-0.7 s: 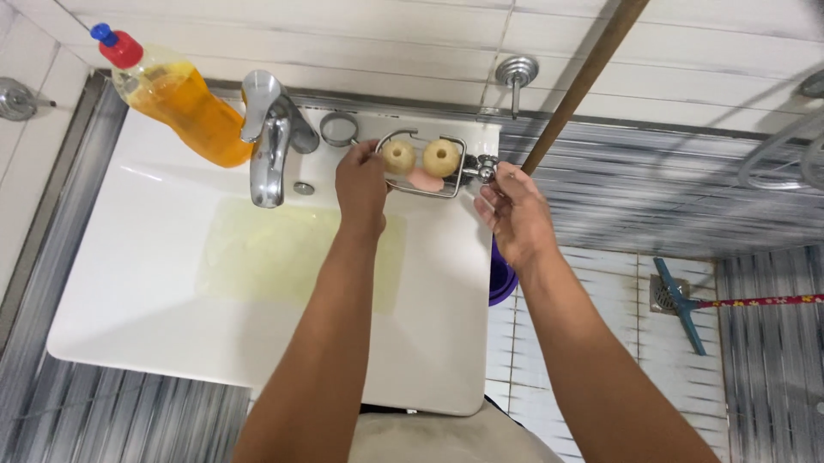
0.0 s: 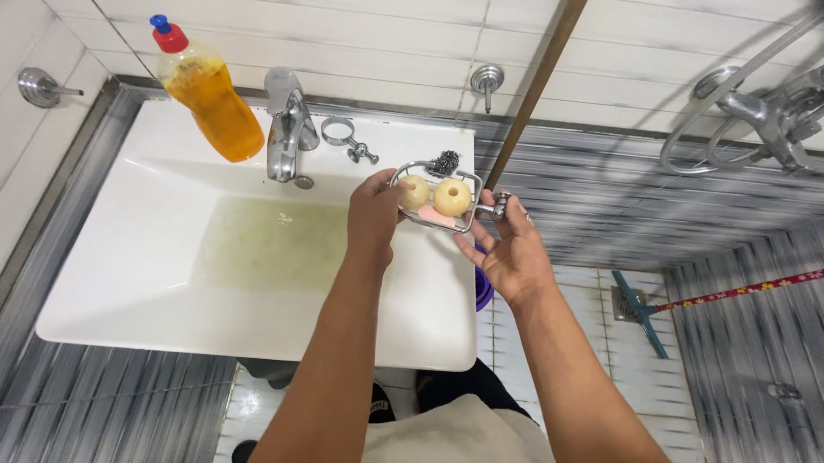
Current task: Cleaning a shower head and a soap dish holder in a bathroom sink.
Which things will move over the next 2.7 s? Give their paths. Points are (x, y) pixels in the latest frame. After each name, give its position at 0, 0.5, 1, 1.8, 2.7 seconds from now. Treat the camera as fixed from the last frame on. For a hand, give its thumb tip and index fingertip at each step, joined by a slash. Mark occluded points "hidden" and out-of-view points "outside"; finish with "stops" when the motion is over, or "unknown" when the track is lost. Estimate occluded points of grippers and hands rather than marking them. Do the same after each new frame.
chrome wire soap dish holder: (438, 198) (464, 192) (489, 178) (482, 171) (478, 167)
beige ball with a hole: (412, 192) (452, 183) (480, 173) (426, 145) (444, 132)
beige ball with a hole: (452, 197) (471, 188) (495, 175) (491, 169) (489, 161)
small pink soap bar: (436, 216) (460, 210) (490, 195) (488, 188) hidden
left hand: (401, 183)/(399, 172) (444, 197)/(446, 154) (485, 201)/(452, 172) (432, 155)/(399, 144) (502, 175)/(477, 154)
right hand: (514, 196)/(497, 198) (537, 190)/(517, 185) (555, 166)/(534, 167) (544, 149)/(525, 153) (533, 148)/(515, 150)

